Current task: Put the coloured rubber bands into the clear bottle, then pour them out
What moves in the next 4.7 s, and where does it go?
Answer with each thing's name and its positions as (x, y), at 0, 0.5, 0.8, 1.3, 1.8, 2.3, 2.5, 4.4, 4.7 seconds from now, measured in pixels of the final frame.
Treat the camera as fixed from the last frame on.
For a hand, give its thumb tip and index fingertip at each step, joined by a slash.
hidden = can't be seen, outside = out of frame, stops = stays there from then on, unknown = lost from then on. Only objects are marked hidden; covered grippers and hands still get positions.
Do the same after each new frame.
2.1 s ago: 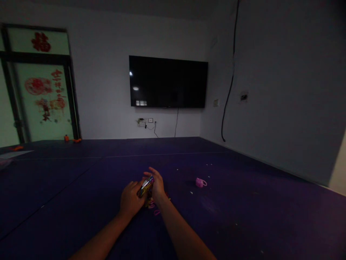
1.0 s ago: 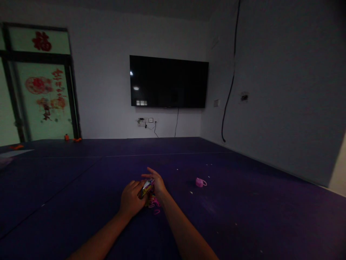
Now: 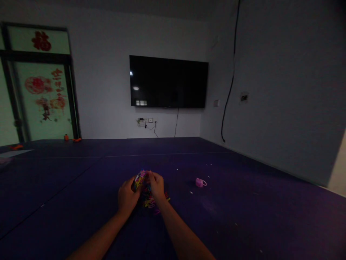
small clear bottle: (138, 181) (136, 181) (137, 183) (137, 183) (137, 179) (129, 177) stops
bunch of coloured rubber bands: (150, 201) (150, 201) (150, 201) (150, 201) (150, 201) (150, 201) (150, 201) (147, 197) (144, 196)
left hand: (141, 184)/(139, 178) (139, 183)/(137, 177) (139, 185)/(139, 178) (139, 184)/(139, 178) (139, 183)/(137, 176) (134, 178)/(130, 175) stops
right hand: (150, 171)/(144, 175) (143, 176)/(139, 176) (145, 172)/(138, 173) (152, 169)/(143, 176) (155, 168)/(146, 174) (142, 182)/(142, 185) (142, 180)/(146, 189) (148, 184)/(152, 179) (149, 194)/(158, 182)

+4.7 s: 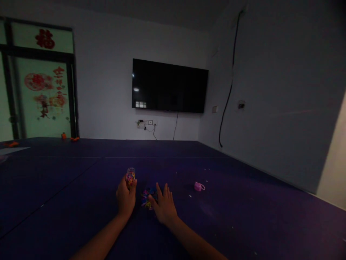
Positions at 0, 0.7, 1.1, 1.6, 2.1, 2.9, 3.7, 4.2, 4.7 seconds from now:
small clear bottle: (130, 178) (132, 178) (132, 178) (133, 178) (136, 179) (148, 191) stops
bunch of coloured rubber bands: (148, 199) (142, 195) (141, 198) (144, 196) (147, 193) (161, 186) stops
left hand: (135, 180)/(130, 175) (136, 180)/(131, 175) (137, 180)/(132, 175) (138, 180)/(133, 176) (140, 182)/(136, 177) (144, 197)/(149, 185) (146, 198)/(151, 186) stops
right hand: (150, 197)/(158, 185) (134, 204)/(136, 189) (137, 205)/(134, 199) (142, 195)/(140, 195) (144, 185)/(145, 192) (174, 170)/(167, 180) (171, 170)/(164, 180) (172, 170)/(162, 178) (169, 170)/(162, 178)

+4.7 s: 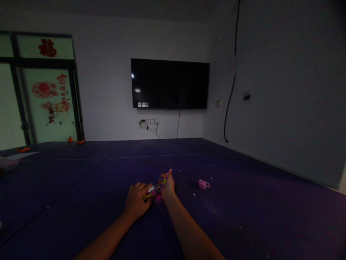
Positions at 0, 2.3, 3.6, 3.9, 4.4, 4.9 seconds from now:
bunch of coloured rubber bands: (161, 185) (158, 185) (156, 192) (156, 193) stops
right hand: (171, 168)/(164, 177) (160, 173)/(160, 168) (154, 180)/(152, 172) (157, 173)/(154, 171) (154, 170)/(152, 172) (155, 171)/(152, 173)

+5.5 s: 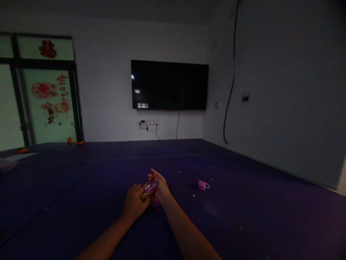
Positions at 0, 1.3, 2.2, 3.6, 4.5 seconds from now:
small clear bottle: (149, 190) (145, 187) (147, 189) (133, 179) (134, 179)
left hand: (146, 196)/(150, 185) (144, 191)/(146, 183) (144, 195)/(149, 184) (139, 181)/(135, 179) (140, 181)/(136, 179)
right hand: (153, 172)/(152, 171) (150, 174)/(150, 166) (148, 188)/(145, 178) (154, 173)/(142, 185) (143, 205)/(138, 203)

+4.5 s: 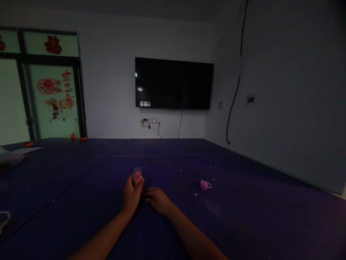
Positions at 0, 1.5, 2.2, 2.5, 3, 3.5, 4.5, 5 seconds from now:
small clear bottle: (137, 176) (154, 187) (153, 187) (153, 186) (155, 189) (154, 187) (152, 186) (152, 183)
bunch of coloured rubber bands: hidden (161, 191) (162, 189) (161, 190) (162, 191) (160, 193) (160, 198) (160, 198)
left hand: (143, 178)/(139, 176) (149, 194)/(155, 182) (149, 193)/(154, 183) (149, 193)/(154, 181) (150, 195)/(156, 184) (148, 194)/(154, 184) (148, 192)/(150, 183) (152, 188)/(152, 179)
right hand: (146, 202)/(140, 200) (162, 172)/(164, 184) (159, 174)/(162, 183) (159, 174)/(160, 180) (161, 173)/(159, 180) (162, 171)/(157, 180) (166, 168)/(156, 173) (165, 161)/(155, 162)

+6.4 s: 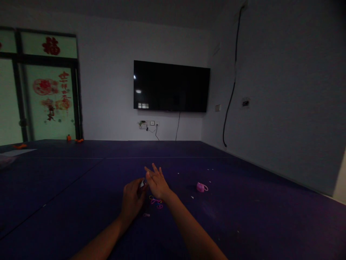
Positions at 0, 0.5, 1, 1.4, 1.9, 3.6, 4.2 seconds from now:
small clear bottle: (142, 186) (142, 184) (134, 179) (130, 179) (132, 179) (142, 182) (151, 191)
bunch of coloured rubber bands: (156, 202) (156, 202) (156, 202) (161, 194) (153, 200) hidden (162, 191)
left hand: (145, 188)/(145, 181) (146, 186)/(145, 179) (139, 182)/(134, 177) (136, 181)/(131, 177) (138, 181)/(133, 177) (145, 186)/(142, 179) (147, 196)/(152, 185)
right hand: (146, 174)/(142, 169) (156, 163)/(146, 176) (147, 178)/(145, 169) (135, 215)/(135, 204) (151, 187)/(152, 183) unknown

